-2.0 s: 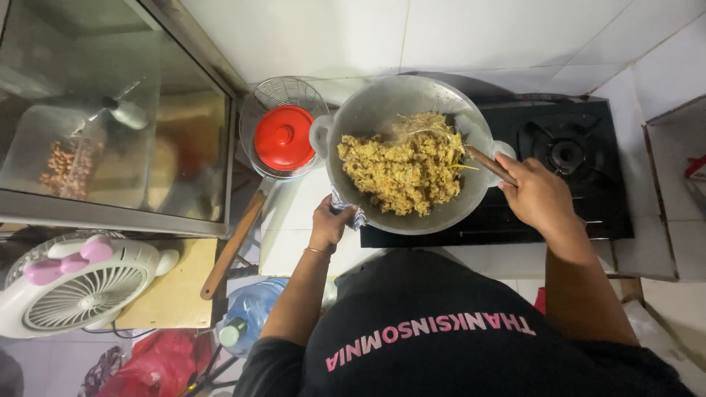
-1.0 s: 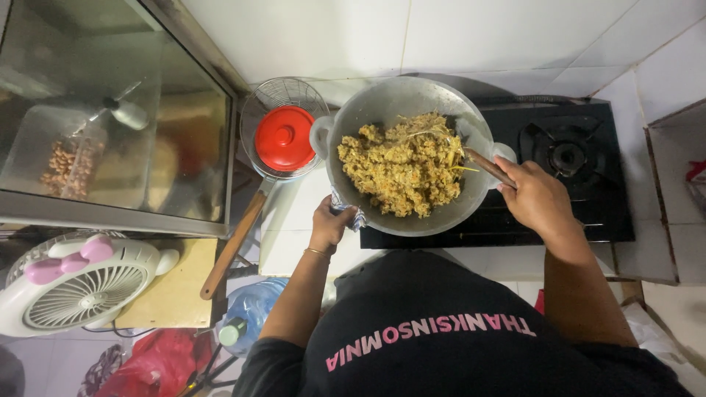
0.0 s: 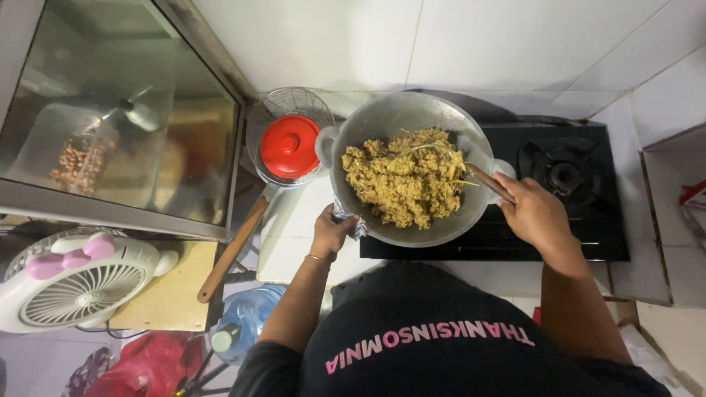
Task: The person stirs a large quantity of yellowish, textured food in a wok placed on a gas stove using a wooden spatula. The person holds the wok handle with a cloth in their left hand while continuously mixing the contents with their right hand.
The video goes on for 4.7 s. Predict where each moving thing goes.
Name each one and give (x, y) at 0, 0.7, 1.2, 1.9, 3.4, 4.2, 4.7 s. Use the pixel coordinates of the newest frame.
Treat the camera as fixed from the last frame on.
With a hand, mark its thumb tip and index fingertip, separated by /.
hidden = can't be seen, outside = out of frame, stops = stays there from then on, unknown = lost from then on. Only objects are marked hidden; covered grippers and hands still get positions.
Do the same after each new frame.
wooden-handled metal spatula: (492, 184) (492, 184) (491, 185) (490, 187) (433, 102) (493, 168) (524, 195)
right hand: (500, 203)/(496, 176) (500, 204)/(495, 178) (500, 204)/(495, 177) (498, 205)/(496, 182) (425, 108)/(434, 109) (513, 169)/(474, 165) (545, 219)/(529, 186)

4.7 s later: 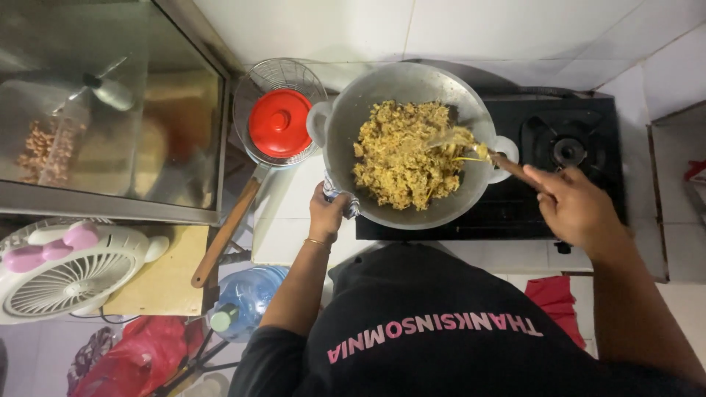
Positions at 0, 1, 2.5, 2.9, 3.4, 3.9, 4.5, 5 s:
wooden-handled metal spatula: (524, 174) (452, 162) (475, 188) (478, 180) (478, 157) (485, 186) (479, 202) (459, 168)
right hand: (545, 199)/(529, 165) (457, 181)/(447, 151) (466, 186)/(460, 168) (478, 185)/(471, 158) (482, 179)/(481, 147) (487, 201)/(484, 174) (472, 200)/(464, 183) (455, 177)/(454, 145)

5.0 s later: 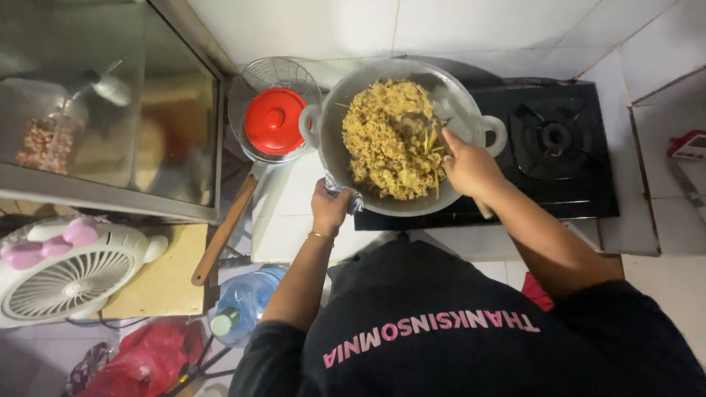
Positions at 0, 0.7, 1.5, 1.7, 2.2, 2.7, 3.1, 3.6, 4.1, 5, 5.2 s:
wooden-handled metal spatula: (450, 152) (434, 155) (437, 159) stops
right hand: (446, 159)/(444, 130) (425, 168)/(431, 144) (428, 182)/(434, 159) (424, 182)/(429, 161) (377, 236)/(377, 233) (383, 230)/(386, 226) (395, 229)/(402, 236) (394, 235)/(414, 241) stops

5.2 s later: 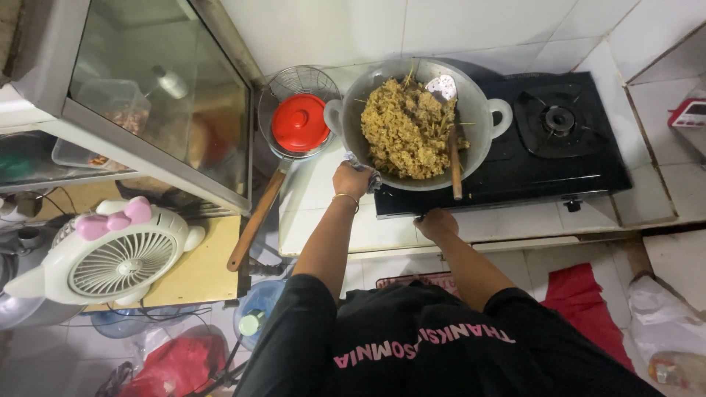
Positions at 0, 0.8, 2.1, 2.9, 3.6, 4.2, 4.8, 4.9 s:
wooden-handled metal spatula: (452, 140) (452, 140) (472, 69) (458, 77) (455, 108) (443, 74) (466, 80) (471, 76)
right hand: (418, 220)/(431, 227) (414, 227)/(429, 228) (457, 48)/(459, 56) (443, 43)/(456, 71) (425, 92)/(434, 103) (424, 58)/(441, 68) (450, 49)/(451, 67) (455, 54)/(455, 73)

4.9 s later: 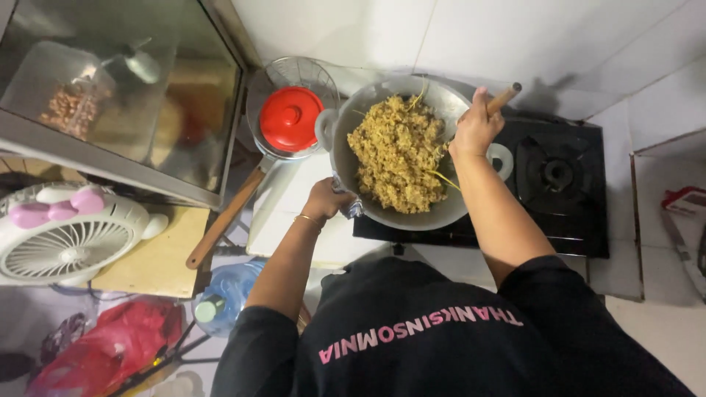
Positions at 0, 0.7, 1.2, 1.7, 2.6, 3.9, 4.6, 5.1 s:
wooden-handled metal spatula: (480, 116) (405, 144) (458, 130) (447, 143) (471, 150) (453, 145) (436, 146) (436, 150)
yellowish textured food: (398, 154) (385, 153) (393, 149) (390, 149) (408, 151) (397, 135) (391, 135) (394, 141)
right hand: (468, 95)/(463, 114) (377, 125)/(397, 153) (452, 104)/(456, 130) (441, 131)/(451, 159) (458, 143)/(464, 155) (436, 136)/(443, 152) (417, 138)/(431, 140) (413, 139)/(423, 148)

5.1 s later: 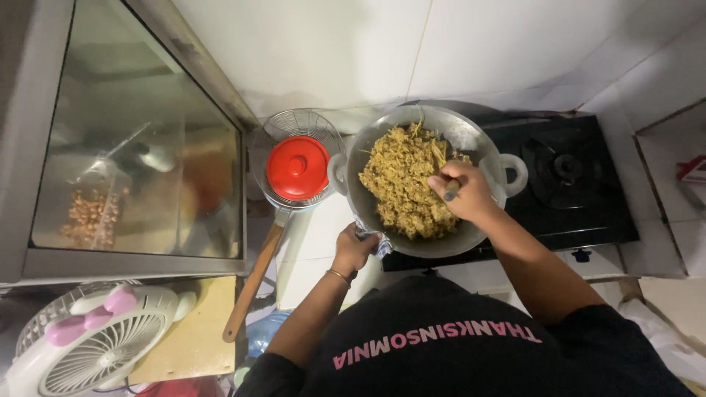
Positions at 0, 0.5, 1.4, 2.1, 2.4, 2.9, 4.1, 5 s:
wooden-handled metal spatula: (455, 182) (476, 169) (472, 200) (474, 136) (481, 147) (500, 173) (491, 158) (476, 192)
yellowish textured food: (410, 181) (411, 186) (419, 199) (415, 189) (414, 189) (423, 195) (414, 189) (417, 195)
right hand: (429, 176)/(441, 183) (462, 165)/(465, 166) (440, 196)/(460, 207) (463, 122)/(466, 138) (476, 129)/(479, 150) (481, 163)/(485, 177) (498, 132)/(494, 158) (446, 187)/(458, 195)

